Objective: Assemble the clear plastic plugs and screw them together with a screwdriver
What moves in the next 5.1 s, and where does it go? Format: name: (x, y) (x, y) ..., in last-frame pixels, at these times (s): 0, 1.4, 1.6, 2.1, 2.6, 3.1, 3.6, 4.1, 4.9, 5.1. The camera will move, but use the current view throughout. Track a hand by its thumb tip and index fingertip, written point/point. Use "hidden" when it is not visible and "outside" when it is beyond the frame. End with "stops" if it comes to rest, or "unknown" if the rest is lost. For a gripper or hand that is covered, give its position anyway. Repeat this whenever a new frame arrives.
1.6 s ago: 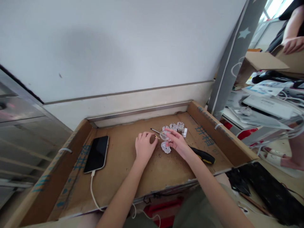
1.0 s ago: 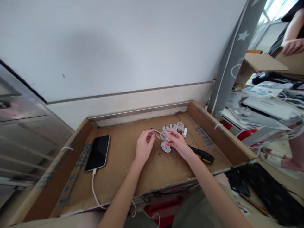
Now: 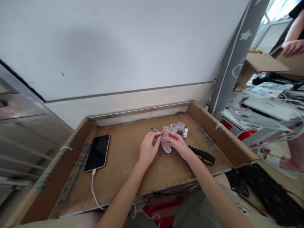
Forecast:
clear plastic plug housing: (165, 137) (163, 138) (163, 136) (165, 132) (167, 130) (166, 131) (164, 135) stops
small brass pin: (161, 136) (160, 136) (159, 135) (158, 135) (154, 138) (158, 132) (160, 134) stops
left hand: (160, 137)/(161, 135) (159, 137)/(159, 137) (159, 137)/(158, 137) (154, 135)/(155, 132) (151, 137)/(154, 137) (153, 134)/(154, 131) (157, 136)/(159, 132) stops

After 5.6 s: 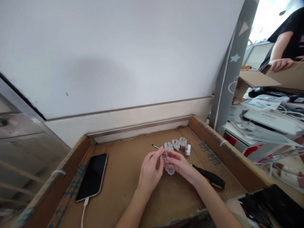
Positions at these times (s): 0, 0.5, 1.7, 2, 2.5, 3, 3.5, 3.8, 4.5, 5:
clear plastic plug housing: (166, 158) (166, 157) (170, 155) (175, 148) (170, 153) (167, 156) stops
round whitish plastic plug cover: (170, 170) (170, 170) (170, 170) (169, 167) (162, 157) (162, 157) (162, 158) (162, 155) (162, 154) (163, 152)
left hand: (161, 159)/(163, 149) (161, 158)/(157, 145) (167, 162)/(167, 152) (173, 176)/(169, 158) (163, 164)/(162, 151) (164, 164)/(163, 151) (164, 165)/(163, 151) (163, 163)/(162, 149) (164, 159)/(162, 149) (162, 156)/(162, 149)
right hand: (167, 159)/(162, 150) (166, 160)/(162, 150) (172, 152)/(167, 148) (177, 148)/(171, 148) (169, 154)/(167, 149) (167, 157)/(165, 152) (167, 158)/(165, 151) (167, 158)/(165, 152) (167, 156)/(167, 150) (167, 155)/(165, 150)

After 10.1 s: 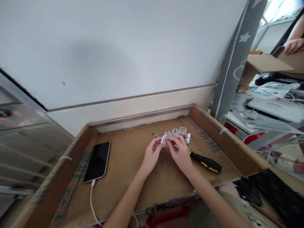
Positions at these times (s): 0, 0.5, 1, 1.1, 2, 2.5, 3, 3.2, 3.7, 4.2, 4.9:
clear plastic plug housing: (167, 142) (168, 140) (168, 138) (168, 139) (170, 138) (172, 137) (173, 139) (172, 140) stops
round whitish plastic plug cover: (164, 141) (164, 139) (163, 138) (163, 139) (164, 139) (163, 137) (168, 148) stops
left hand: (163, 144)/(164, 138) (166, 146)/(165, 139) (164, 144)/(163, 137) (163, 144)/(163, 137) (164, 144)/(162, 135) (162, 143)/(161, 135) (163, 151)/(166, 148) (165, 152)/(168, 151) (166, 153)/(168, 153) (165, 155)/(166, 151) (169, 158)/(165, 156)
right hand: (170, 144)/(167, 139) (170, 143)/(167, 139) (168, 143)/(167, 134) (168, 143)/(167, 135) (172, 141)/(170, 138) (175, 136)/(173, 133) (174, 136)/(172, 135) (172, 137)/(170, 136) stops

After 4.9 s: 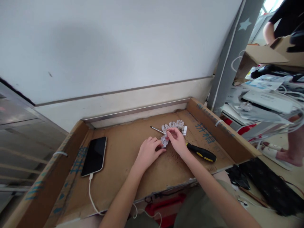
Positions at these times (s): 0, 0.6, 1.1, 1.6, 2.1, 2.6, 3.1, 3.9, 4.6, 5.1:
clear plastic plug housing: (167, 135) (169, 133) (167, 134) (168, 132) (172, 129) (167, 133) (163, 138) (159, 140) stops
round whitish plastic plug cover: (164, 142) (164, 142) (163, 141) (160, 138) (160, 136) (159, 136) (159, 137) (157, 138) (156, 140) (159, 137)
left hand: (165, 151)/(162, 149) (159, 146)/(164, 140) (165, 149)/(160, 144) (161, 143)/(159, 137) (161, 140)/(153, 129) (161, 140)/(151, 126) (161, 141)/(154, 127) (157, 145)/(159, 131) (155, 137)/(158, 133) (156, 136)/(157, 132)
right hand: (167, 131)/(165, 129) (170, 131)/(168, 128) (167, 134)/(166, 130) (170, 130)/(167, 129) (176, 127)/(170, 127) (169, 131)/(165, 130) (166, 135)/(164, 133) (164, 143)/(157, 137) (162, 144)/(155, 139) (161, 140)/(160, 132)

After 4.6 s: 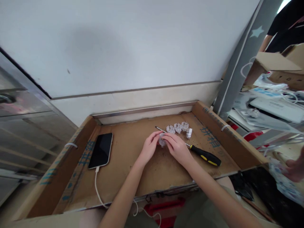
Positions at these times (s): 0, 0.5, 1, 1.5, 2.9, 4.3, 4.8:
clear plastic plug housing: (162, 141) (164, 139) (167, 136) (166, 135) (152, 133) (170, 151) (170, 151)
round whitish plastic plug cover: (161, 138) (164, 136) (166, 133) (165, 132) (155, 133) (171, 152) (171, 151)
black and yellow screwdriver: (193, 148) (193, 148) (193, 148) (193, 148) (206, 142) (236, 149) hidden
left hand: (160, 135)/(163, 132) (162, 134)/(163, 131) (165, 137)/(164, 131) (165, 136)/(165, 133) (155, 131)/(152, 128) (172, 146)/(171, 143) (170, 144)/(170, 143)
right hand: (167, 142)/(161, 137) (166, 138)/(165, 131) (169, 133)/(166, 131) (169, 136)/(167, 131) (242, 127)/(234, 133) unknown

